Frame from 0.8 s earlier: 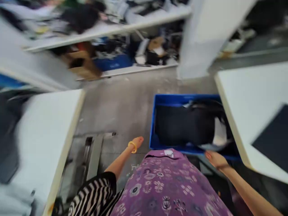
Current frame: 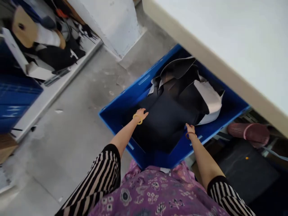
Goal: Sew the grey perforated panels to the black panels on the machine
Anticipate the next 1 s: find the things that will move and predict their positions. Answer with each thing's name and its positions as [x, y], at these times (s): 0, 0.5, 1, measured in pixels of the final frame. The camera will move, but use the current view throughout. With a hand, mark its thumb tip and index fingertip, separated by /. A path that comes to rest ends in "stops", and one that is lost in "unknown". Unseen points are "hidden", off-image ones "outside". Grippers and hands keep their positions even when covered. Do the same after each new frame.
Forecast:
left hand: [148, 113]/[146, 110] [151, 104]/[147, 102] [155, 112]/[153, 111]
right hand: [186, 123]/[188, 124] [189, 121]/[183, 121] [188, 121]/[179, 120]

